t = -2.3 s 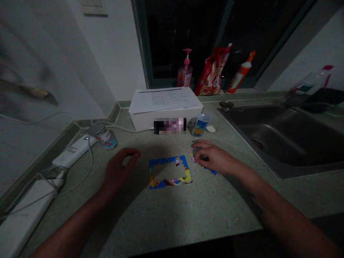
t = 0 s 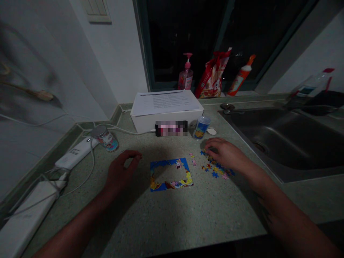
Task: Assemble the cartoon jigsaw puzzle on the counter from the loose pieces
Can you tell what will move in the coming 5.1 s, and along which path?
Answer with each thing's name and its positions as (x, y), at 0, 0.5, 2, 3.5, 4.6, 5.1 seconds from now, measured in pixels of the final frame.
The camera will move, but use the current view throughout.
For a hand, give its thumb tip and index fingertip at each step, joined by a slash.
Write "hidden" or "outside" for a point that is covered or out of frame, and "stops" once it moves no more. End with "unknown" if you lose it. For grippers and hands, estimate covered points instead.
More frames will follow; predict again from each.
right hand: (205, 150)/(203, 151) (206, 153)/(201, 153) (215, 152)/(209, 151) (216, 157)/(213, 158) (226, 181)/(222, 177) (225, 178)/(226, 176)

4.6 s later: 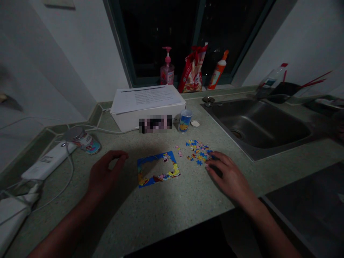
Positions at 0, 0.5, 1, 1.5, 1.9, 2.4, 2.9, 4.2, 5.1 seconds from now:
pink puzzle piece: (207, 166) (207, 164) (192, 174) (190, 172) (190, 172) (190, 172) (190, 172) (192, 169) (195, 166)
right hand: (208, 167)/(206, 164) (207, 165)/(209, 162) (196, 175)/(191, 172) (196, 171)/(193, 169) (195, 174)/(187, 166) (217, 163)/(213, 158) (213, 152)/(209, 148) (194, 169)/(190, 167) (200, 166)/(192, 165)

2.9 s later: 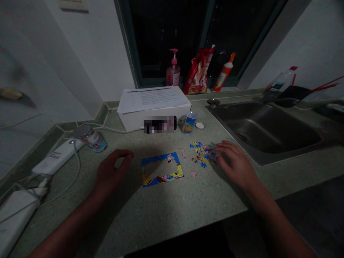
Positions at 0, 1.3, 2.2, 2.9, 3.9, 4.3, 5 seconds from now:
pink puzzle piece: (194, 174) (196, 171) (199, 168) stops
right hand: (218, 154)/(214, 151) (198, 171)/(194, 169) (205, 169)/(197, 167) (202, 164)/(196, 164) (205, 141)/(200, 141) (204, 146)/(202, 147) (205, 144)/(202, 142)

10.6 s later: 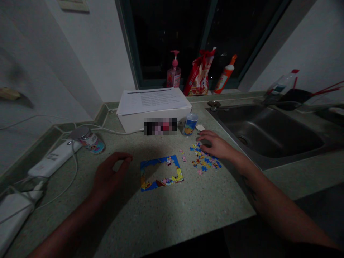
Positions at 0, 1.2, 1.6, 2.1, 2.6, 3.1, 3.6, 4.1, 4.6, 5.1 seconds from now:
right hand: (201, 146)/(197, 142) (203, 143)/(196, 144) (201, 145)/(196, 144) (203, 143)/(198, 141) (208, 147)/(205, 146) (208, 149)/(206, 147) (210, 154)/(207, 152) (209, 151)/(207, 150) (209, 151)/(208, 150) (212, 156)/(209, 145)

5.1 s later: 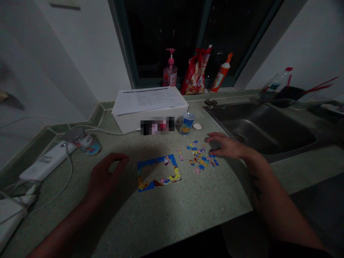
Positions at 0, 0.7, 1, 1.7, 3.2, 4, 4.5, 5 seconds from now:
small multicolored puzzle piece: hidden (216, 164) (216, 164) (216, 164) (217, 164) (219, 166) (178, 160) (169, 158)
right hand: (209, 154)/(206, 144) (212, 157)/(205, 143) (213, 157)/(206, 142) (219, 168)/(213, 161) (216, 167)/(214, 161) (219, 165)/(220, 166) (178, 160)/(177, 160) (171, 159)/(168, 160)

